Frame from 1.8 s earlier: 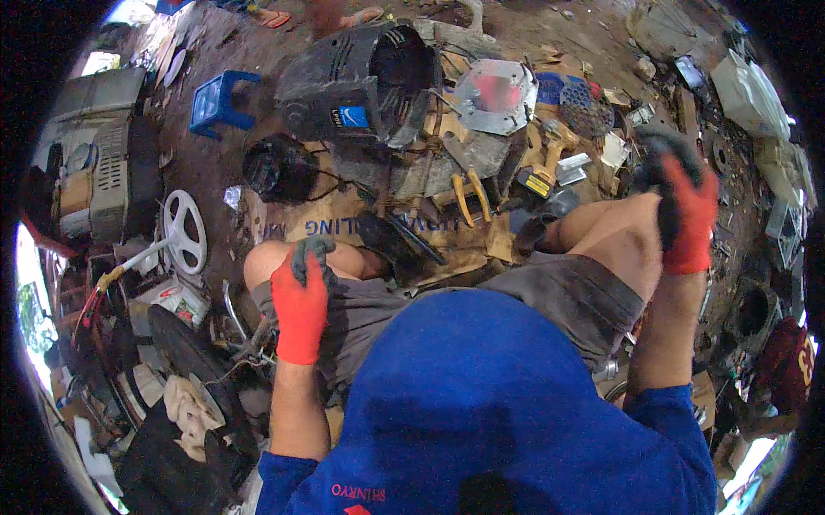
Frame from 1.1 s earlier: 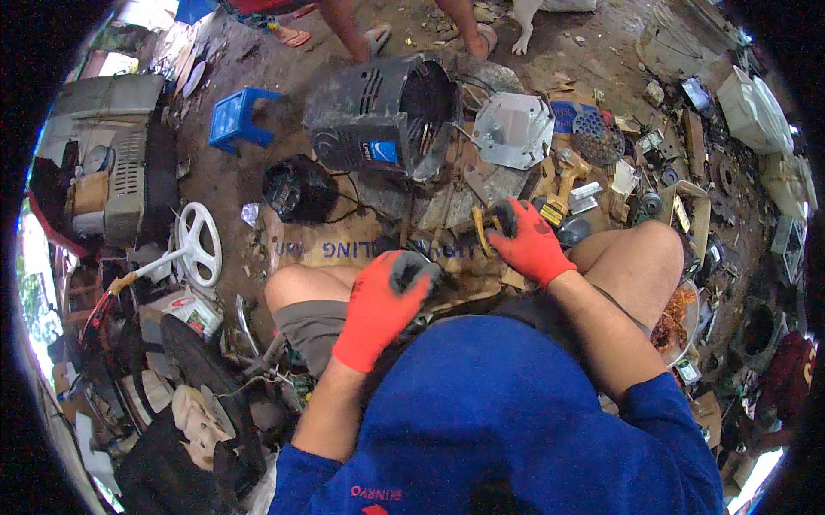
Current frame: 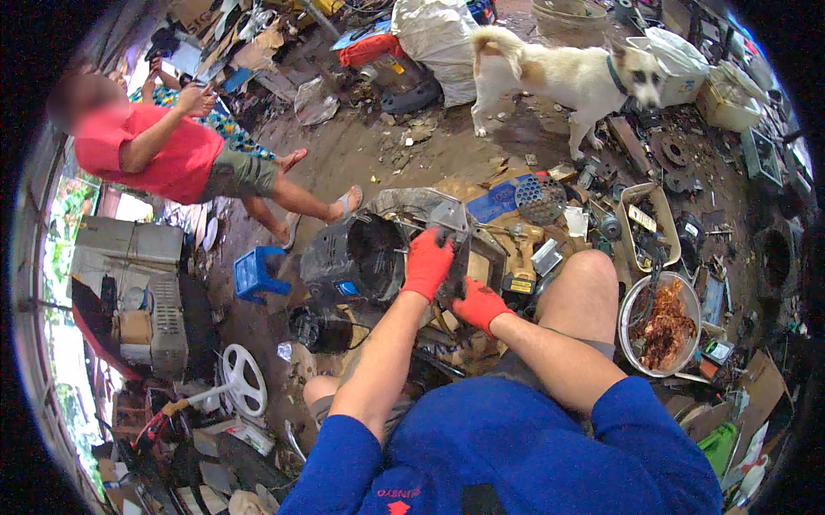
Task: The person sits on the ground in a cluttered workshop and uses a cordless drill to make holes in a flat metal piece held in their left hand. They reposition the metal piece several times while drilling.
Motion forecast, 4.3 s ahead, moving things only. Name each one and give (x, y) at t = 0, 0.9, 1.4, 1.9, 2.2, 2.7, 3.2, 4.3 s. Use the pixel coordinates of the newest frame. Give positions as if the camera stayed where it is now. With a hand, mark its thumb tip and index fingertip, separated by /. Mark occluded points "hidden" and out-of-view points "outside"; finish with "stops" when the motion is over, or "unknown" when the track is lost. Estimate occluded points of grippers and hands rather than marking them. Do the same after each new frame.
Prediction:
octagonal metal plate with posts: (447, 225) (421, 316) (346, 370) (342, 384) (360, 377) (370, 389) (371, 349) (397, 361)
yellow-handled tin snips: (460, 288) (451, 298) (446, 304) stops
left hand: (449, 240)/(441, 230) (353, 326)/(365, 315) (321, 407)/(307, 386) (334, 425)/(320, 411) (335, 414)/(323, 396) (334, 407)/(325, 391) (354, 365)/(337, 347) (365, 373)/(361, 367)
right hand: (456, 301)/(466, 280) (463, 304)/(458, 285) (472, 312)/(471, 293) (507, 225)/(501, 225) (510, 309)/(515, 300) (510, 321)/(509, 312) (530, 257)/(542, 258) (536, 269)/(540, 267)

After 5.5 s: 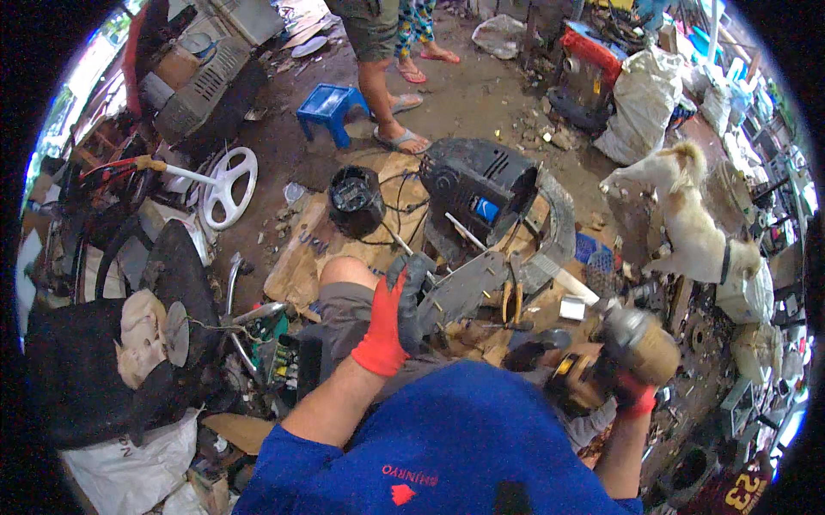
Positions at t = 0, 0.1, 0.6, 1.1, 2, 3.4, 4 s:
octagonal metal plate with posts: (462, 288) (467, 287) (455, 292) (454, 293) (455, 296) (448, 268) (452, 260)
yellow cordless drill: (621, 358) (589, 392) (582, 400) (583, 398) (578, 399) (581, 396) (579, 390)
left hand: (434, 289)/(431, 267) (437, 277)/(438, 266) (410, 270)/(424, 277) (417, 281)/(424, 280) (408, 270)/(429, 279) (404, 260)/(420, 257) (406, 253)/(419, 249)
right hand: (608, 363)/(616, 335) (568, 394)/(568, 362) (561, 396)/(555, 373) (576, 398)/(570, 376) (571, 396)/(563, 369) (566, 391)/(564, 359) (572, 383)/(566, 351)

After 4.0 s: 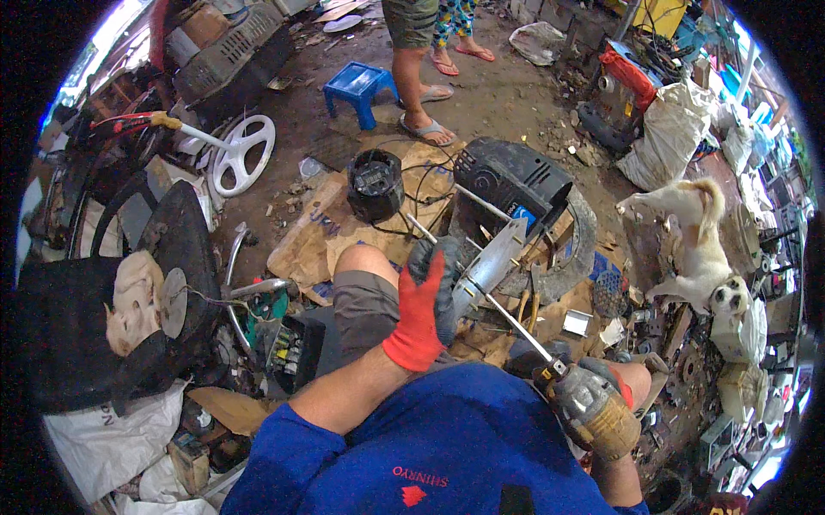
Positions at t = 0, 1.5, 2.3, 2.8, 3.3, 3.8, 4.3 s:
octagonal metal plate with posts: (487, 267) (491, 273) (480, 265) (489, 318) (481, 331) (484, 305) (470, 316)
yellow cordless drill: (590, 409) (587, 399) (592, 398) (592, 397) (581, 398) (582, 400) (577, 382)
left hand: (441, 254)/(453, 250) (442, 248)/(457, 266) (428, 239)/(446, 254) (442, 275)/(453, 283) (448, 284)/(462, 290) (435, 276)/(449, 280) (463, 290)/(479, 291)
right hand: (582, 401)/(580, 369) (571, 387)/(570, 361) (588, 389)/(584, 357) (579, 386)/(579, 357) (566, 389)/(568, 354) (570, 391)/(569, 355) (562, 364)/(558, 328)

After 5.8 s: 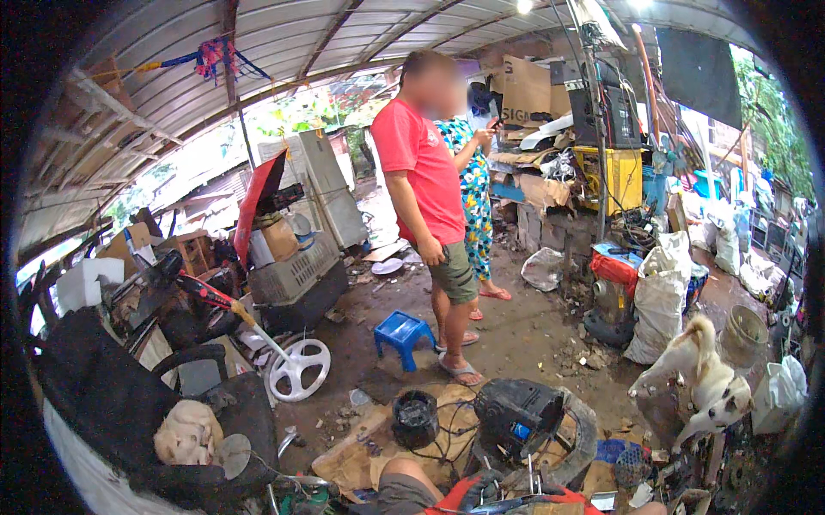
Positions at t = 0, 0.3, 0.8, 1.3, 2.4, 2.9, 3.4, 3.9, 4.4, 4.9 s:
octagonal metal plate with posts: (503, 503) (502, 509) (566, 500) stops
yellow cordless drill: (557, 510) outside (623, 510) (631, 509) outside outside outside outside outside outside
thin metal driver bit: hidden hidden (347, 489) (324, 498) (333, 507) (331, 493) (395, 481) (508, 474) stops
left hand: (476, 458)/(483, 459) (468, 463)/(475, 467) (350, 493)/(356, 496) (333, 508)/(336, 510) outside/(327, 514) (339, 505)/(344, 506) (397, 494)/(402, 492) (496, 484)/(493, 478) (489, 493)/(495, 483) (497, 495)/(505, 483)
right hand: outside/(529, 507) outside/(534, 508) outside/(609, 498) outside/(630, 498) outside/(638, 495) outside/(619, 510) outside outside outside/(619, 511) outside

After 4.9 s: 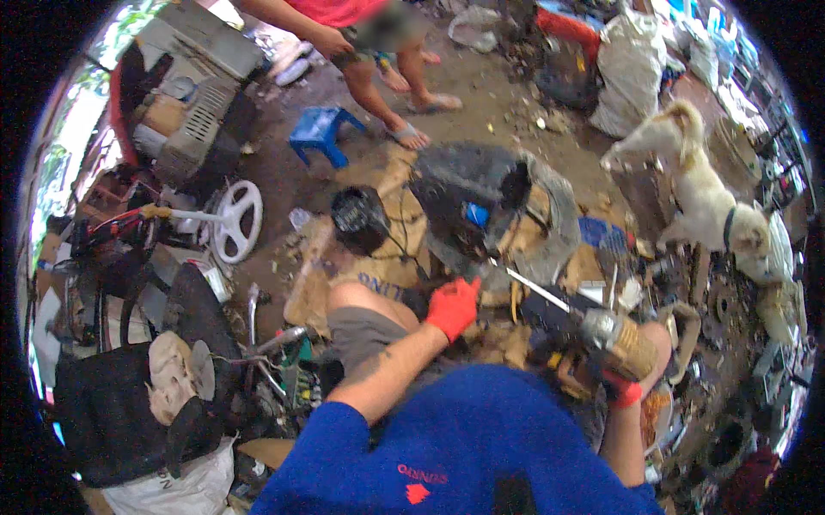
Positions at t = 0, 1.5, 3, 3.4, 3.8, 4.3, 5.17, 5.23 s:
octagonal metal plate with posts: (557, 313) (557, 313) (557, 313) (557, 313) (557, 313) (557, 313) (438, 282) (432, 283)
yellow cordless drill: (610, 349) (598, 348) (631, 332) (629, 339) (605, 351) (602, 351) (599, 374) (594, 377)
left hand: (471, 300)/(477, 282) (459, 309)/(462, 291) (309, 403)/(301, 391) (316, 396)/(305, 382) (316, 371)/(305, 358) (381, 351)/(363, 312) (387, 314)/(373, 285) (389, 315)/(376, 289)
right hand: (616, 363)/(617, 345) (584, 380)/(598, 341) (622, 349)/(634, 324) (625, 355)/(634, 333) (596, 376)/(613, 341) (604, 356)/(605, 318) (593, 347)/(590, 340) (586, 347)/(582, 339)

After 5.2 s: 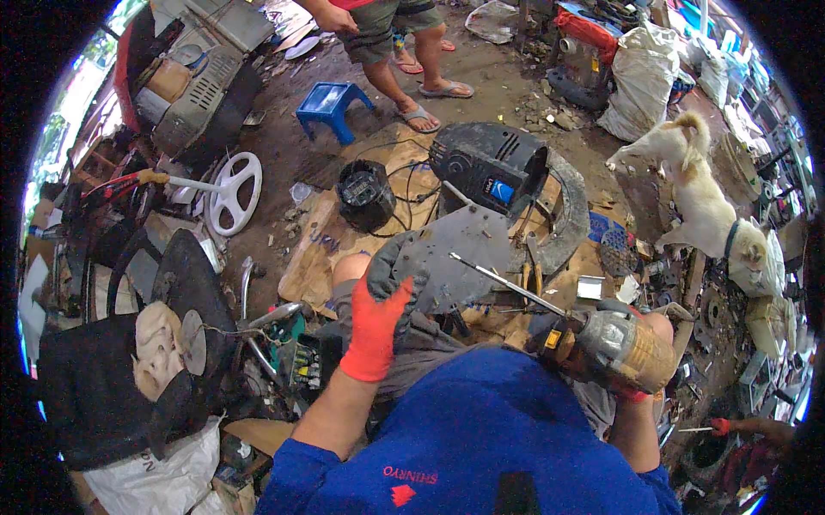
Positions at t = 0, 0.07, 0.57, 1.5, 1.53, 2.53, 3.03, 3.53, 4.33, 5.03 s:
octagonal metal plate with posts: (454, 257) (447, 257) (457, 257) (462, 257) (463, 257) (479, 241) (468, 245) (467, 252) (476, 275) (480, 292)
yellow cordless drill: (616, 351) (613, 353) (605, 368) (598, 374) (599, 375) (595, 373) (585, 380) (581, 383) (584, 397) (583, 404)
left hand: (414, 279)/(399, 250) (416, 281)/(401, 254) (440, 290)/(426, 255) (447, 294)/(434, 271) (448, 293)/(436, 271) (424, 265)/(435, 241) (424, 264)/(438, 247) (423, 267)/(441, 251) (434, 278)/(447, 270) (442, 292)/(457, 287)
right hand: (611, 324)/(607, 318) (607, 323)/(602, 316) (614, 358)/(593, 329) (607, 352)/(585, 331) (607, 351)/(586, 332) (594, 356)/(585, 329) (574, 365)/(570, 333) (573, 374)/(562, 340) (566, 394)/(561, 357) (587, 407)/(581, 378)

